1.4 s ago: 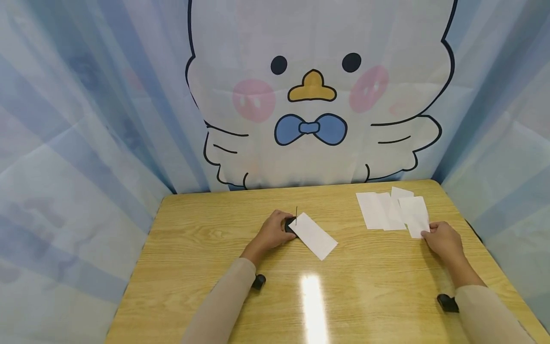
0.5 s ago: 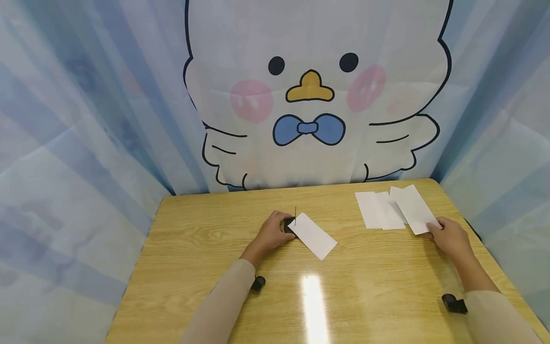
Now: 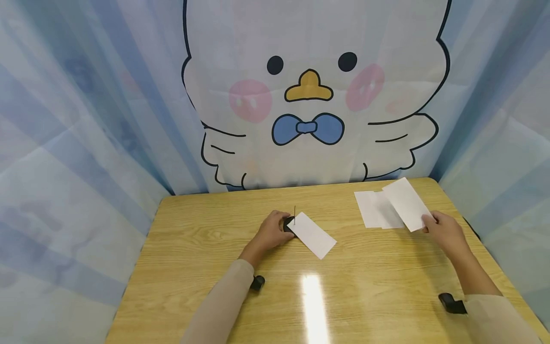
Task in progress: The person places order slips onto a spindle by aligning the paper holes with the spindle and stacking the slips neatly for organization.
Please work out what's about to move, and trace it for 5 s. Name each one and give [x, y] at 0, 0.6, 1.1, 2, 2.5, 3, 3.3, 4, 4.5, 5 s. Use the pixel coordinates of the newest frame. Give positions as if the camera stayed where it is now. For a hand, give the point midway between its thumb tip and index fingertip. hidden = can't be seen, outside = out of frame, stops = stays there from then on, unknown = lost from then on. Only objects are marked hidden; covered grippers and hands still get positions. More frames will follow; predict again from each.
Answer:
white paper order slip: [408, 204] [388, 200] [371, 198] [339, 200] [326, 201] [319, 204] [318, 207] [316, 213] stops
left hand: [294, 223] [289, 210] [291, 200] [307, 189] [301, 192] [297, 193] [296, 195] [294, 201] stops
right hand: [423, 219] [406, 212] [387, 208] [358, 208] [344, 210] [338, 211] [336, 212] [335, 216] [334, 218] [332, 221]

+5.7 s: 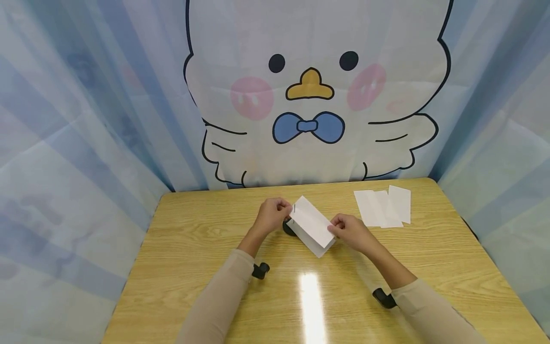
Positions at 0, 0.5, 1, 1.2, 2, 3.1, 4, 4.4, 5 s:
white paper order slip: [313, 222] [312, 226] [312, 229] [311, 232] stops
left hand: [293, 209] [293, 213] [292, 217] [293, 218] [293, 220] stops
right hand: [331, 227] [330, 232] [330, 235] [331, 237] [332, 241] [361, 220] [401, 209] [410, 211] [408, 215]

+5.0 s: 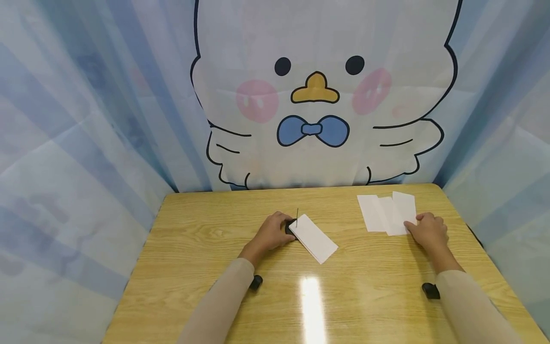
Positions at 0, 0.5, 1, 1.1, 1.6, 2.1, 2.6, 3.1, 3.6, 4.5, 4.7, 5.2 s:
white paper order slip: [405, 209] [403, 209] [404, 208] [403, 206] [405, 206] [406, 203] [398, 198] [382, 192] [360, 190] [324, 201] [321, 201] [319, 208]
left hand: [296, 227] [296, 227] [296, 226] [296, 226] [296, 227] [296, 226] [290, 216] [290, 199] [296, 189] [300, 187] [297, 188] [296, 194]
right hand: [412, 221] [414, 221] [416, 223] [415, 224] [419, 219] [424, 215] [415, 210] [400, 204] [379, 199] [345, 210] [342, 210] [339, 212]

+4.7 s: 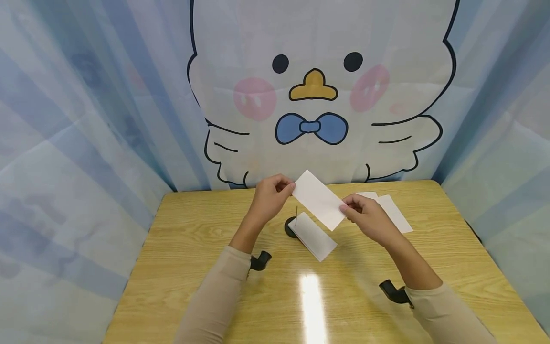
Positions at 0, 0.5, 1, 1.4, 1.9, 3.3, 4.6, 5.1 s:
white paper order slip: [320, 200] [318, 206] [316, 211] [317, 214] [317, 215] [314, 220] [313, 233] [313, 236]
left hand: [296, 187] [295, 192] [295, 199] [295, 201] [295, 202] [294, 205] [294, 219] [295, 222]
right hand: [341, 208] [338, 210] [337, 215] [336, 218] [337, 219] [333, 226] [334, 240] [334, 243]

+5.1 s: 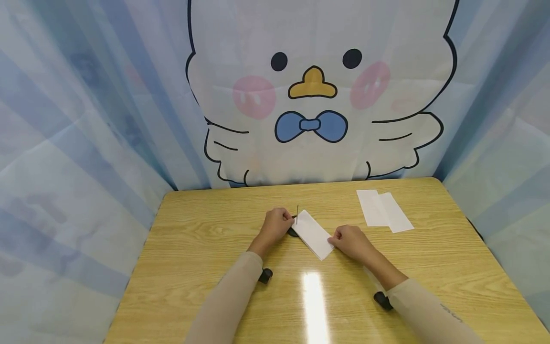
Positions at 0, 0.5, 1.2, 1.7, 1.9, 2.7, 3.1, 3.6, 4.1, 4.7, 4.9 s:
white paper order slip: [394, 212] [394, 212] [394, 212] [394, 212] [394, 212] [394, 212] [394, 211] [402, 209] [404, 209] [408, 203] [404, 200]
right hand: [334, 241] [337, 239] [365, 221] [391, 212] [398, 213] [404, 220] [405, 220] [409, 221] [412, 220] [416, 213] [412, 211]

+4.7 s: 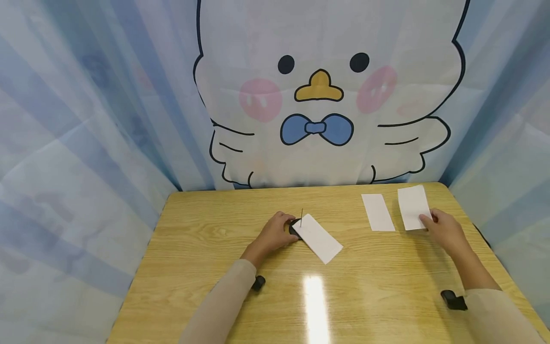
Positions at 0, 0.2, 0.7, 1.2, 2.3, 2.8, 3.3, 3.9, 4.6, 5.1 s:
white paper order slip: [414, 207] [410, 205] [400, 199] [381, 197] [334, 209] [327, 210] [323, 213] [323, 216] [323, 218] [322, 221]
left hand: [299, 226] [299, 223] [296, 205] [303, 190] [313, 193] [307, 194] [302, 200] [301, 203] [301, 205] [301, 208]
right hand: [422, 218] [418, 215] [410, 209] [392, 207] [348, 219] [344, 217] [342, 218] [342, 220] [341, 222] [340, 225]

